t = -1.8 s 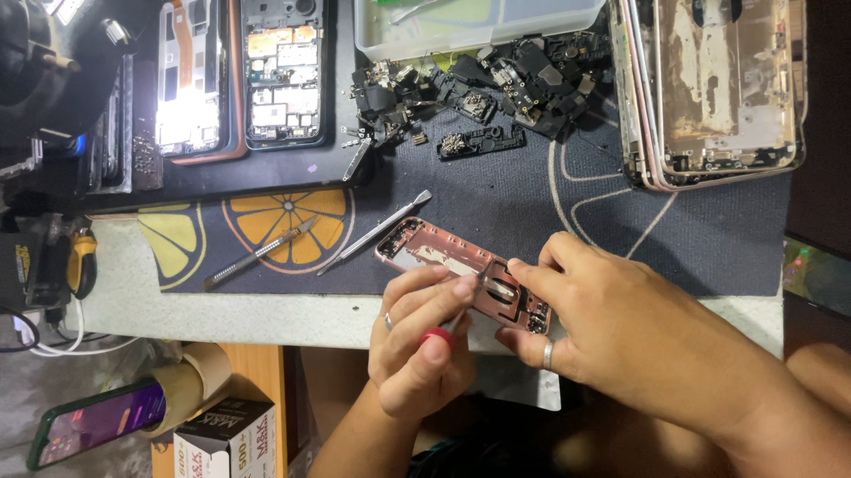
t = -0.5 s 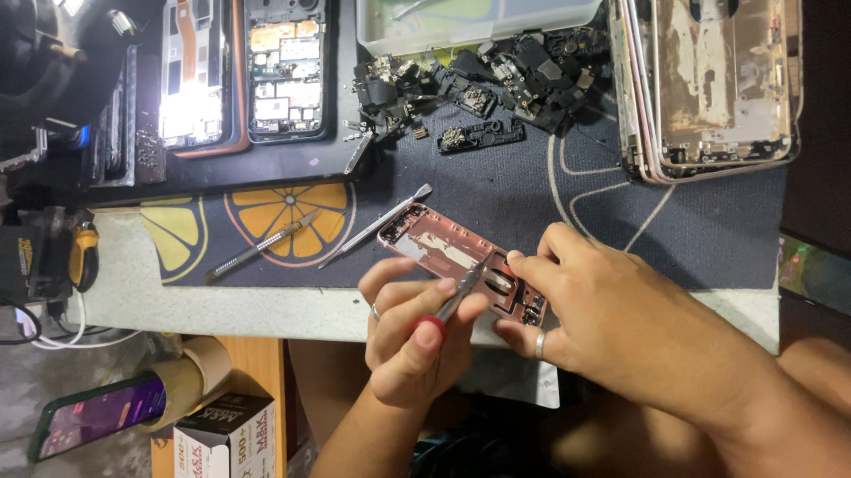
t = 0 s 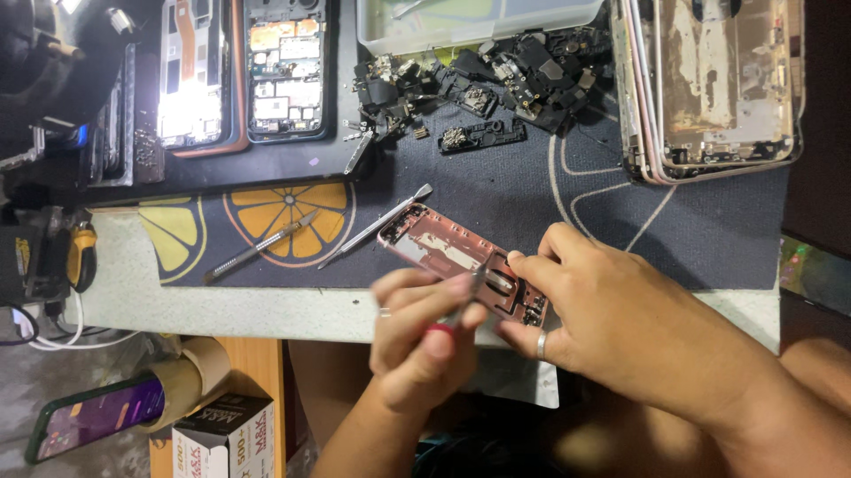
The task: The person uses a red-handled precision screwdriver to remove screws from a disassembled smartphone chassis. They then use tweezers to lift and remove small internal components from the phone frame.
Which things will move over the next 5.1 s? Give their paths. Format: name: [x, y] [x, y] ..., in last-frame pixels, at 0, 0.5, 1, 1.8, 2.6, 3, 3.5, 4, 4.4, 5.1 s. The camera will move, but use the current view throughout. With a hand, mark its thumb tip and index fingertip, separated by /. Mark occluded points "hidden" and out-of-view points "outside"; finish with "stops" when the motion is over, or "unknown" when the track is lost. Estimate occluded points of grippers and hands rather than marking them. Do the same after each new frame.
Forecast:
red-capped precision screwdriver: [459, 305] [463, 302] [464, 300] [447, 303] [444, 300] [439, 306] [420, 309] [386, 306] [377, 306] [403, 302]
left hand: [484, 313]/[434, 339] [484, 302]/[452, 336] [481, 302]/[451, 332] [462, 297]/[411, 326] [460, 292]/[412, 325] [448, 300]/[393, 335] [423, 317]/[354, 343] [392, 319]/[315, 345] [391, 313]/[302, 332] [407, 307]/[328, 333]
right hand: [501, 335]/[506, 270] [508, 333]/[508, 269] [505, 337]/[504, 270] [509, 351]/[506, 281] [512, 343]/[527, 283] [508, 339]/[533, 274] [503, 271]/[508, 229] [429, 146]/[434, 134] [426, 127]/[424, 114] [518, 341]/[518, 274]

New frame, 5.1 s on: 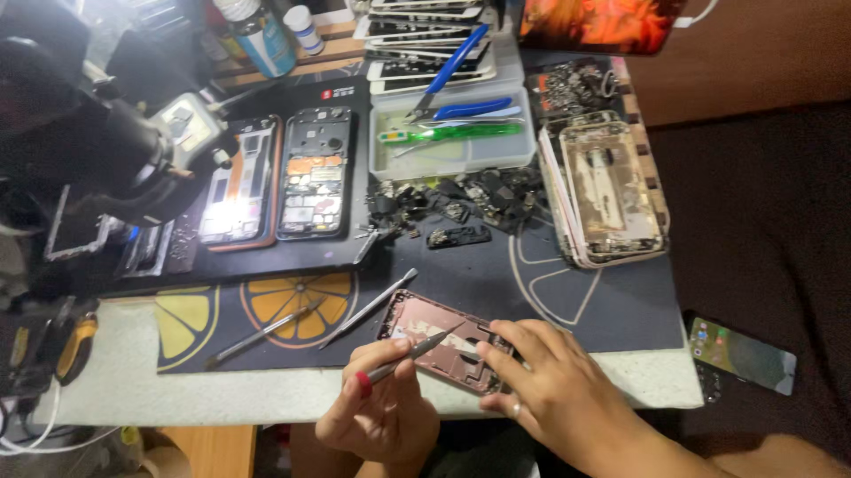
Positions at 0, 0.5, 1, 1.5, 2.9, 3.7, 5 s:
red-capped precision screwdriver: [406, 357] [428, 365] [437, 351] [444, 349] [448, 372] [452, 377] [458, 377]
left hand: [406, 364]/[352, 379] [426, 370]/[379, 387] [442, 354]/[410, 363] [449, 354]/[418, 363] [467, 365]/[438, 380] [464, 368]/[447, 376] [462, 380]/[451, 383]
right hand: [490, 406]/[485, 348] [489, 387]/[491, 343] [494, 390]/[493, 343] [506, 395]/[488, 342] [518, 369]/[490, 341] stops

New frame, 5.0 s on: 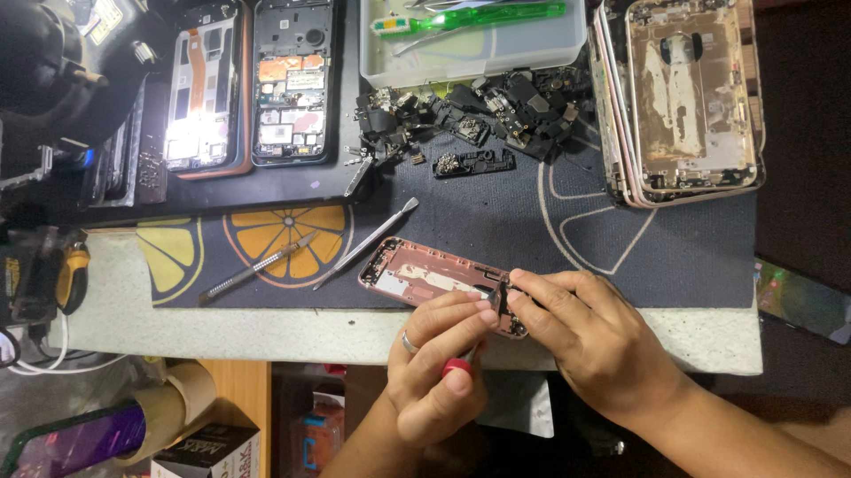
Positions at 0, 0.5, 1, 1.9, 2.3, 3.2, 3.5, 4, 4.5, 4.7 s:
red-capped precision screwdriver: [469, 348] [477, 359] [472, 343] [487, 344] [491, 342] [484, 324] [478, 323] [486, 326] [472, 319] [462, 313]
left hand: [475, 345]/[458, 362] [492, 376]/[476, 376] [498, 331]/[466, 363] [492, 345]/[482, 367] [498, 342]/[484, 360] [493, 323]/[467, 354] [491, 315]/[468, 352] [499, 313]/[477, 357] [493, 310]/[455, 345] [475, 308]/[433, 335]

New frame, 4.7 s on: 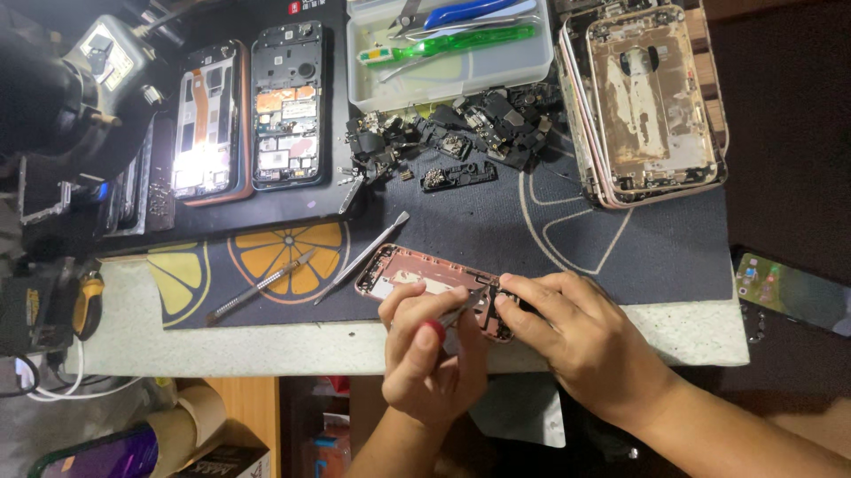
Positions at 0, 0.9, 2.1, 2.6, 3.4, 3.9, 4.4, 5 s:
red-capped precision screwdriver: [451, 316] [425, 304] [420, 304] [408, 292] [396, 309] [394, 321] [440, 341] [455, 338]
left hand: [465, 312]/[421, 335] [438, 307]/[379, 316] [430, 306]/[367, 315] [413, 301]/[345, 291] [406, 315]/[334, 324] [402, 328]/[334, 351] [455, 332]/[407, 362] [476, 328]/[436, 355]
right hand: [533, 329]/[504, 296] [526, 342]/[498, 305] [526, 338]/[498, 303] [508, 297]/[487, 274] [483, 218]/[474, 198] [489, 363]/[505, 274] [504, 352]/[519, 284] [506, 353]/[518, 287]

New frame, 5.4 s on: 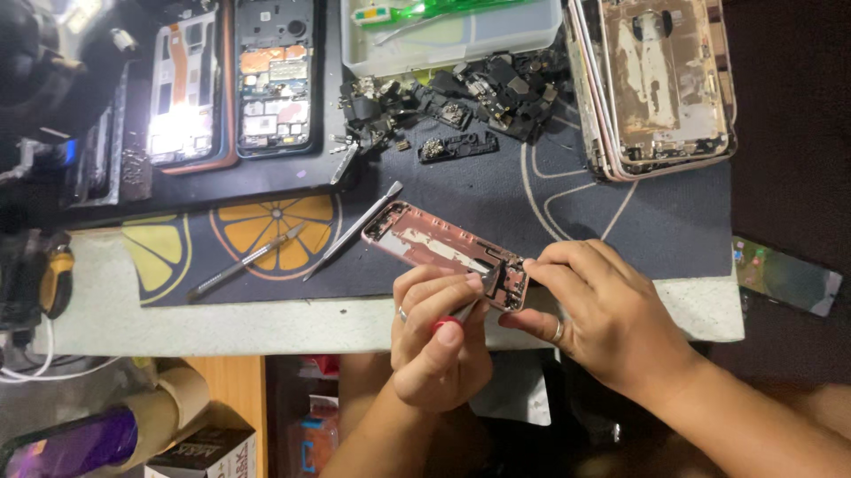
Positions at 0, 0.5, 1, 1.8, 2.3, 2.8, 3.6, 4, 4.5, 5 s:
rose-gold phone chassis: [445, 255] [426, 263] [414, 264] [411, 264] [409, 267] [411, 265] [411, 265] [410, 259] [410, 252] [412, 252]
red-capped precision screwdriver: [463, 308] [438, 307] [410, 297] [430, 302] [429, 304] [424, 301] [437, 316] [448, 320] [452, 313] [465, 308]
left hand: [481, 296]/[448, 322] [453, 307]/[403, 329] [434, 296]/[378, 313] [453, 315]/[399, 325] [456, 315]/[405, 321] [442, 302]/[387, 316] [462, 308]/[420, 324] [459, 360]/[454, 341] [472, 317]/[449, 327] [486, 333]/[476, 330]
right hand: [512, 319]/[531, 268] [526, 276]/[513, 242] [516, 275]/[500, 242] [513, 280]/[497, 245] [511, 285]/[497, 248] [510, 281]/[499, 246] [509, 279]/[498, 248] [513, 282]/[496, 246] [509, 276]/[498, 240] [517, 276]/[503, 241]

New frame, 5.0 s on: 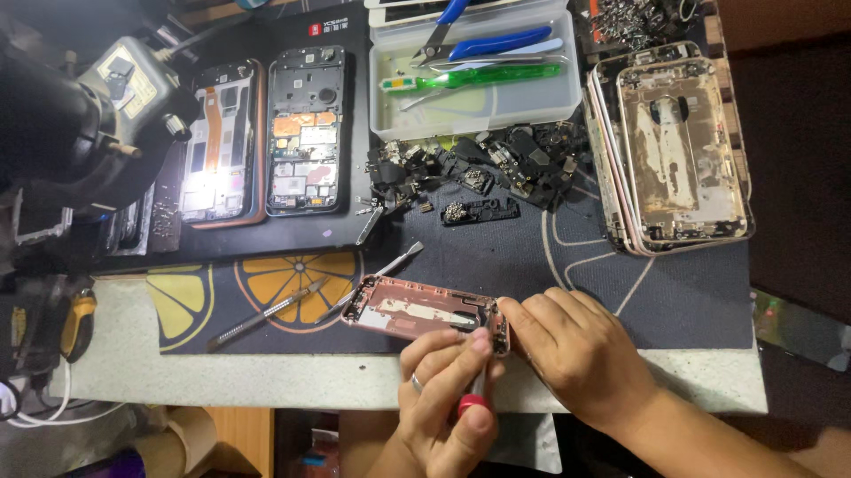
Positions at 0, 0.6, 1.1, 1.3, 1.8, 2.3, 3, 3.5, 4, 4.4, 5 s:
red-capped precision screwdriver: [479, 377] [472, 367] [470, 364] [468, 367] [462, 357] [462, 352] [462, 352] [462, 351] [446, 352] [432, 349] [432, 352]
left hand: [497, 398]/[492, 405] [481, 370]/[464, 387] [504, 347]/[467, 395] [481, 352]/[460, 393] [494, 352]/[457, 382] [489, 349]/[453, 383] [480, 346]/[448, 384] [482, 346]/[445, 385] [458, 350]/[414, 377] [441, 349]/[388, 373] [442, 352]/[389, 376]

